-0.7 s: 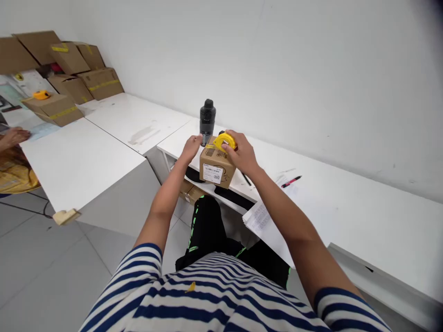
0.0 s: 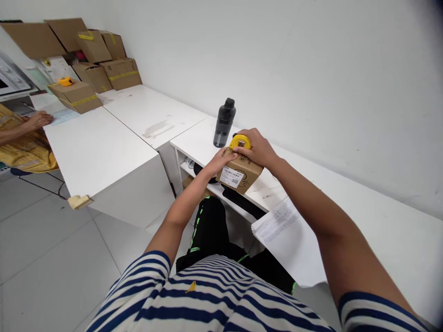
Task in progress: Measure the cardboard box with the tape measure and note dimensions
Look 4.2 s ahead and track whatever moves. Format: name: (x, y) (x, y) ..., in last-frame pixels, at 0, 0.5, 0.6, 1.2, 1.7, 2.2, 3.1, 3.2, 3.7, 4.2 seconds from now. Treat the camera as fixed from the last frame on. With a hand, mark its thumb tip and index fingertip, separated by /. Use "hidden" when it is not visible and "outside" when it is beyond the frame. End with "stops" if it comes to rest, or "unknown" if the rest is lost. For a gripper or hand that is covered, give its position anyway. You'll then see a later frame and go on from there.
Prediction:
yellow tape measure: (241, 142) (241, 145) (243, 143) (267, 149) (240, 141) (244, 144) (288, 169) (285, 165) (245, 142) (256, 137)
left hand: (238, 154)/(235, 149) (241, 153)/(237, 151) (241, 152)/(238, 150) (239, 149)/(233, 136) (241, 152)/(233, 138) (240, 152)/(238, 143) (239, 150)/(236, 143) (239, 150)/(236, 143) (239, 149)/(237, 142) (240, 144)/(235, 138)
right hand: (235, 148)/(236, 135) (237, 148)/(236, 137) (239, 148)/(237, 138) (262, 152)/(260, 142) (235, 145)/(231, 137) (242, 148)/(237, 139) (282, 171)/(277, 163) (281, 169)/(275, 160) (242, 145)/(240, 135) (254, 144)/(257, 128)

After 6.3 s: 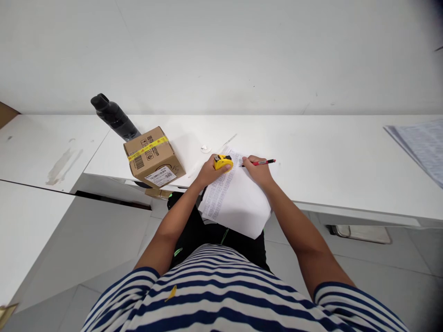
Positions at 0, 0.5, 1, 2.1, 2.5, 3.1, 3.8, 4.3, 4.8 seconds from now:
yellow tape measure: (223, 162) (222, 161) (221, 163) (220, 166) (217, 171) (208, 217) (217, 232) (220, 216) (160, 178)
red and black pen: (259, 163) (260, 163) (259, 163) (259, 166) (247, 172) (221, 184) stops
left hand: (230, 166)/(222, 160) (224, 160)/(217, 157) (222, 158)/(217, 160) (220, 158)/(216, 158) (220, 180)/(210, 164) (210, 242)/(210, 206) (225, 259)/(223, 225) (218, 246)/(222, 203) (157, 192)/(147, 191)
right hand: (242, 157)/(246, 166) (242, 158)/(246, 167) (244, 159)/(248, 167) (243, 157)/(244, 166) (230, 165)/(223, 156) (219, 223)/(206, 198) (222, 252)/(211, 220) (233, 238)/(216, 195) (161, 189)/(159, 165)

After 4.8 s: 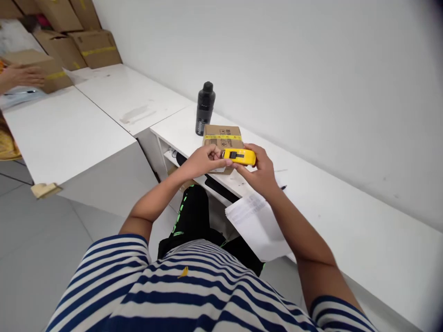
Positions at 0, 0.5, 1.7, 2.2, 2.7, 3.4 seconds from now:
yellow tape measure: (239, 157) (240, 143) (266, 131) (272, 129) (273, 135) (255, 134)
left hand: (233, 165)/(219, 161) (233, 133)/(216, 144) (201, 138)/(195, 141) (219, 110)/(223, 125) (219, 111)/(225, 131) (222, 111)/(226, 132)
right hand: (234, 165)/(241, 147) (234, 152)/(236, 138) (263, 135)/(265, 120) (268, 134)/(270, 119) (272, 127)/(272, 123) (257, 122)/(261, 131)

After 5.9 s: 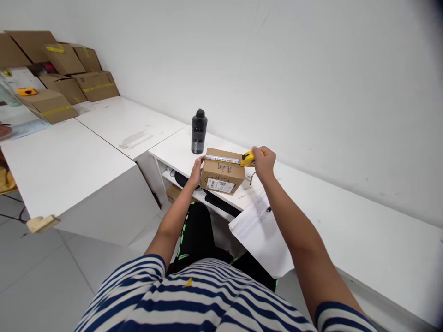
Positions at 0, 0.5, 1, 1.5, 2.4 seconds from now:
yellow tape measure: (248, 159) (267, 165) (318, 163) (297, 172) (300, 174)
small cardboard box with white label: hidden (240, 173) (264, 175) (262, 177) (264, 173)
printed white paper sheets: (262, 233) (262, 233) (262, 233) (262, 233) (286, 242)
right hand: (253, 147)/(255, 157) (279, 151)/(277, 162) (358, 149)/(328, 161) (319, 154)/(304, 169) (321, 160)/(307, 173)

